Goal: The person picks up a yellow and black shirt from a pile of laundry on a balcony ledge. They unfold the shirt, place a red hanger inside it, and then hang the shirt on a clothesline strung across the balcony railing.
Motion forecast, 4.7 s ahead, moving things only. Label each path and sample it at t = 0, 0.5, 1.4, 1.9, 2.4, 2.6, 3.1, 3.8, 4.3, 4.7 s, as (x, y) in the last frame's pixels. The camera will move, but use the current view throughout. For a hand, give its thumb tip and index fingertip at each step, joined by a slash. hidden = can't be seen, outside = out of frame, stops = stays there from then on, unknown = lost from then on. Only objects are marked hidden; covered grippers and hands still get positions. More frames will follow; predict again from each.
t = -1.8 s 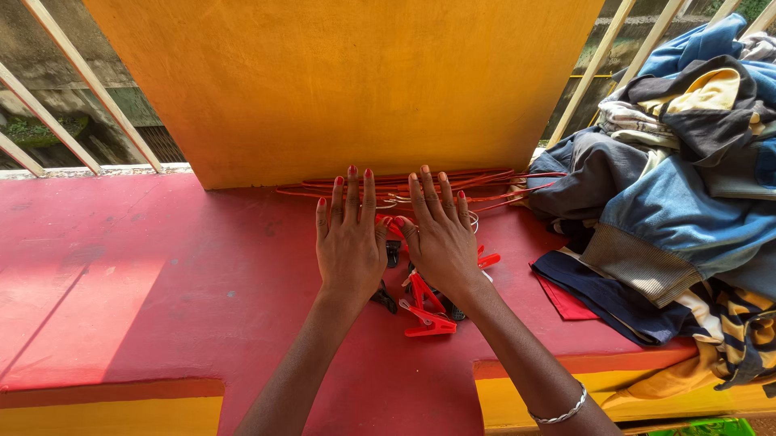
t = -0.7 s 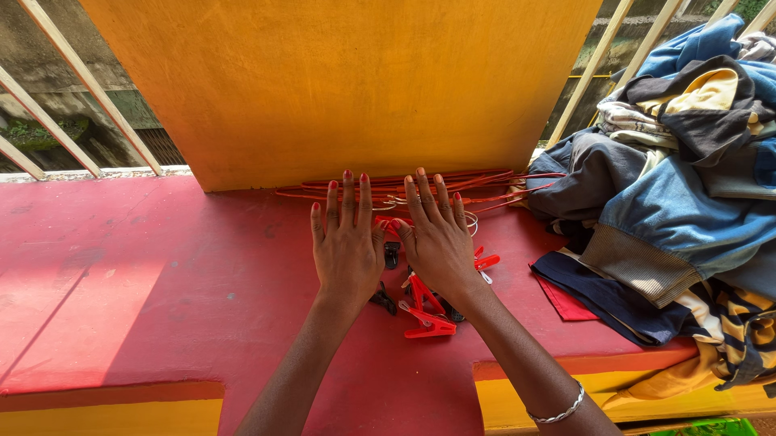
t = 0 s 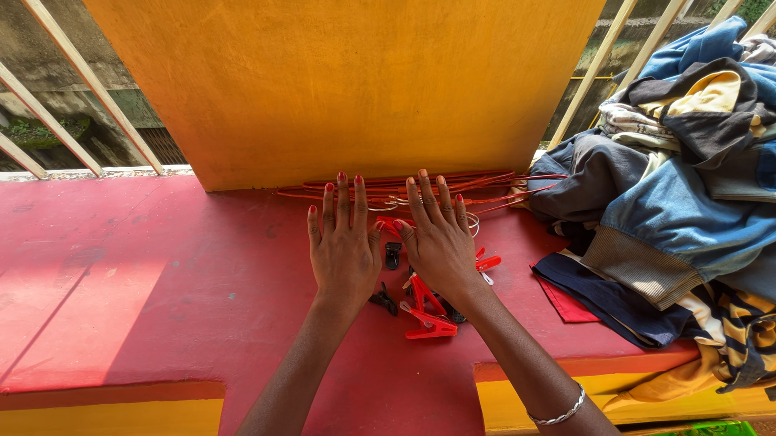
blue sweatshirt: (686, 208) (686, 208) (686, 208) (686, 208) (686, 208) (686, 208) (686, 208) (737, 188) (743, 177) (766, 171)
left hand: (377, 225)/(357, 179) (386, 225)/(362, 182) (440, 202)/(407, 155) (499, 194)/(468, 142) (605, 168)/(570, 110) (643, 164)/(612, 106) (740, 163)/(716, 98) (724, 171)/(721, 98) (706, 150)/(706, 139) (728, 142)/(766, 61)
right hand: (399, 225)/(413, 181) (402, 224)/(415, 181) (452, 202)/(465, 156) (514, 193)/(527, 148) (630, 160)/(648, 110) (678, 145)/(702, 102) (736, 172)/(764, 119) (774, 156)/outside outside outside

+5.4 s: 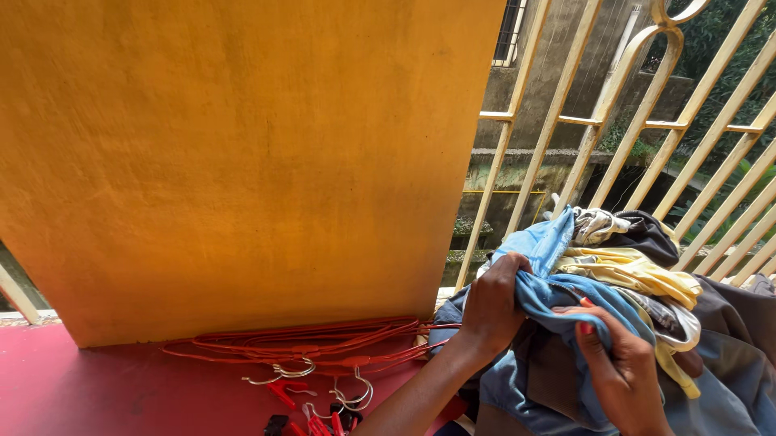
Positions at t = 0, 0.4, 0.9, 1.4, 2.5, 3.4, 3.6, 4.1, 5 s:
yellow and black shirt: (630, 274) (597, 269) (592, 258) (645, 268) (656, 188) (635, 156) (643, 150) (615, 163) (342, 3)
blue sweatshirt: (564, 321) (557, 339) (566, 360) (613, 389) hidden hidden hidden hidden hidden
left hand: (528, 290)/(526, 267) (500, 308)/(526, 288) (564, 275)/(552, 232) (609, 251)/(612, 214) (569, 228)/(545, 226) (585, 232)/(505, 155) (558, 231)/(510, 194) (498, 135)/(509, 132) outside
right hand: (578, 322)/(563, 315) (607, 277)/(619, 260) (626, 269)/(620, 243) (664, 243)/(655, 214) outside (647, 110)/(639, 106) (712, 91)/(686, 85) (676, 121)/(649, 134) outside

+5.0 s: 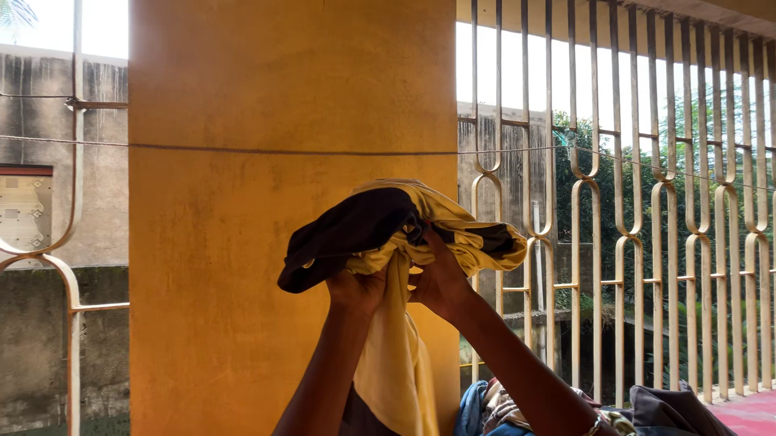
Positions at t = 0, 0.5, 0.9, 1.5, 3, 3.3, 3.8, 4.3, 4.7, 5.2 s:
yellow and black shirt: (394, 266) (270, 305) (254, 377) outside outside outside outside outside outside outside
left hand: (326, 234)/(354, 218) (197, 272)/(229, 257) (187, 327)/(213, 322) outside outside outside outside outside outside outside
right hand: (428, 228)/(401, 234) (310, 261)/(283, 277) (313, 308)/(304, 318) (314, 409)/(311, 419) outside outside outside outside outside outside

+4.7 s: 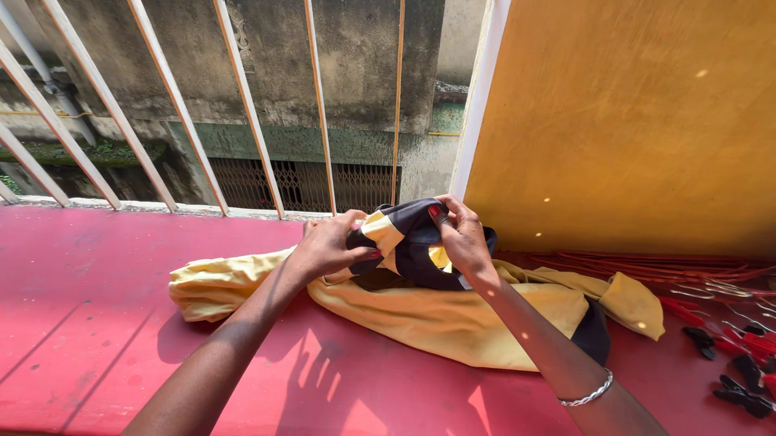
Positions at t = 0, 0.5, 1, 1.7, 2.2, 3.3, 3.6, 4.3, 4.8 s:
yellow and black shirt: (412, 291) (413, 286) (410, 285) (379, 275) (339, 310) (336, 305) (326, 297) (329, 279) (355, 281)
left hand: (367, 247)/(362, 219) (346, 223)/(343, 217) (343, 214)/(346, 205) (281, 184)/(281, 183) (234, 181)/(235, 174) (312, 360)/(314, 325) (285, 272)/(285, 266) (317, 312)/(304, 257) (294, 244)/(291, 238)
right hand: (430, 210)/(424, 208) (444, 299)/(445, 246) (454, 311)/(445, 261) (412, 276)/(414, 248) (382, 300)/(377, 271) (392, 292)/(397, 276) (373, 331)/(377, 286) (432, 252)/(434, 236) (486, 245)/(482, 234)

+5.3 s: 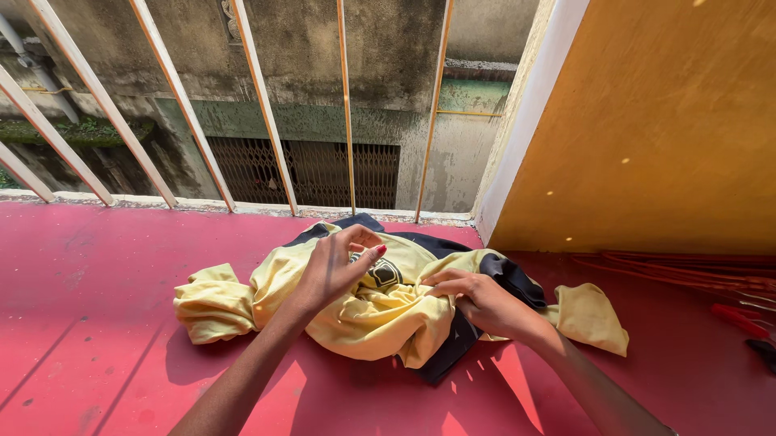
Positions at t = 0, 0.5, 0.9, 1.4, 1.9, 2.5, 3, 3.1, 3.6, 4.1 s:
yellow and black shirt: (388, 297) (352, 306) stops
red hanger with metal hook: hidden hidden hidden hidden (677, 278) (691, 284) (707, 277) (707, 275) (702, 265) (626, 267)
left hand: (389, 250)/(381, 243) (492, 277)/(485, 228) (580, 285)/(575, 233) (663, 286)/(659, 236) (666, 293)/(664, 254) (630, 285)/(641, 277) (638, 278)/(653, 268) (637, 275)/(653, 264) (595, 264)/(625, 240) (510, 252)/(537, 227)
right hand: (458, 300)/(423, 290) (498, 283)/(500, 241) (596, 288)/(603, 241) (696, 282)/(701, 239) (750, 291)/(736, 271) (766, 294)/(738, 277) outside/(755, 262) outside/(753, 265) (736, 272)/(725, 255) (642, 249)/(638, 232)

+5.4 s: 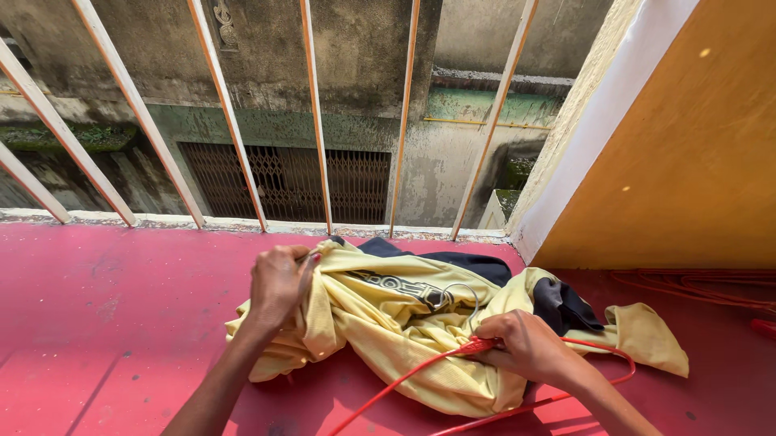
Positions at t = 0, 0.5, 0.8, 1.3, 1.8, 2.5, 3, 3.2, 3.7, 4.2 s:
yellow and black shirt: (418, 321) (390, 315) (386, 303) (385, 292) (387, 294) (384, 292) (382, 320) (377, 323) (365, 327) (379, 336)
red hanger with metal hook: (483, 378) (498, 367) (487, 354) (470, 305) (498, 298) (503, 334) (487, 369) (474, 339) (430, 332) (471, 350)
left hand: (310, 258)/(310, 258) (327, 296)/(325, 283) (374, 306)/(376, 299) (388, 309)/(382, 299) (370, 293)/(372, 287) (379, 317)/(366, 291) (322, 274)/(283, 247) (271, 273)/(266, 270) (252, 284)/(207, 273) (308, 287)/(290, 270)
right hand: (482, 358)/(486, 344) (511, 372)/(485, 329) (510, 349)/(495, 324) (483, 290)/(487, 274) (517, 287)/(516, 274) (491, 315)/(496, 288) (480, 348)/(480, 337) (476, 321)/(475, 303) (407, 304)/(396, 286) (472, 305)/(455, 262)

